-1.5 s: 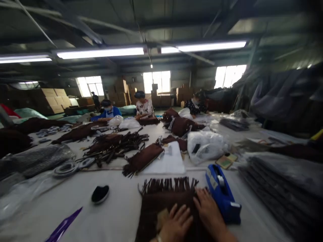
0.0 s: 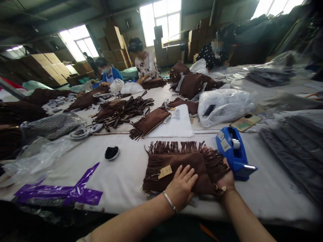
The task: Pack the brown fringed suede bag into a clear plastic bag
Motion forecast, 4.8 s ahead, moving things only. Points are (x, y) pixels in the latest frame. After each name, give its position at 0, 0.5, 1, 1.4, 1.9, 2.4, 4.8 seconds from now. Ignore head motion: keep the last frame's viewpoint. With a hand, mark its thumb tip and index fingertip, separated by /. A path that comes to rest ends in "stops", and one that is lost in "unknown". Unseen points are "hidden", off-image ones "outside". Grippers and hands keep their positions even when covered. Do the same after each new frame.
brown fringed suede bag: (183, 172) (175, 173) (180, 177) (178, 170) (177, 176) (174, 175) (162, 154)
left hand: (196, 194)/(199, 177) (142, 162)/(144, 159) (148, 150)/(150, 157) (161, 140)/(164, 149) (164, 156)/(170, 154) (143, 156)/(150, 153) (160, 121)/(161, 125)

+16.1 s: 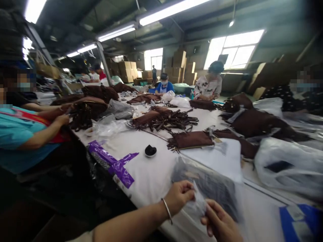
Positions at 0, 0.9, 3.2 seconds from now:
clear plastic bag: (204, 195) (207, 187) (205, 181)
left hand: (200, 196)/(198, 195) (201, 183)/(198, 189) unknown

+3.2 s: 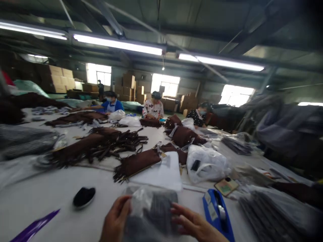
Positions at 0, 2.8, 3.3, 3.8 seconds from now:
brown fringed suede bag: (150, 214) (164, 235) stops
clear plastic bag: (150, 212) outside stops
right hand: (183, 212)/(175, 203) outside outside outside

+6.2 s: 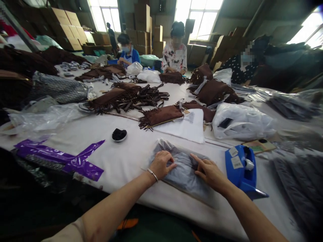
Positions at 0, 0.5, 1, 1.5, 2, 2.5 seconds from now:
left hand: (176, 165)/(172, 162) (171, 164)/(170, 160) (162, 157)/(160, 158) (161, 158)/(159, 158) (160, 158)/(161, 157) (162, 167)/(167, 164)
right hand: (196, 171)/(192, 155) (199, 161)/(196, 161) (171, 160)/(167, 164) (162, 157)/(160, 153) (167, 163)/(165, 158) (176, 155)/(174, 146)

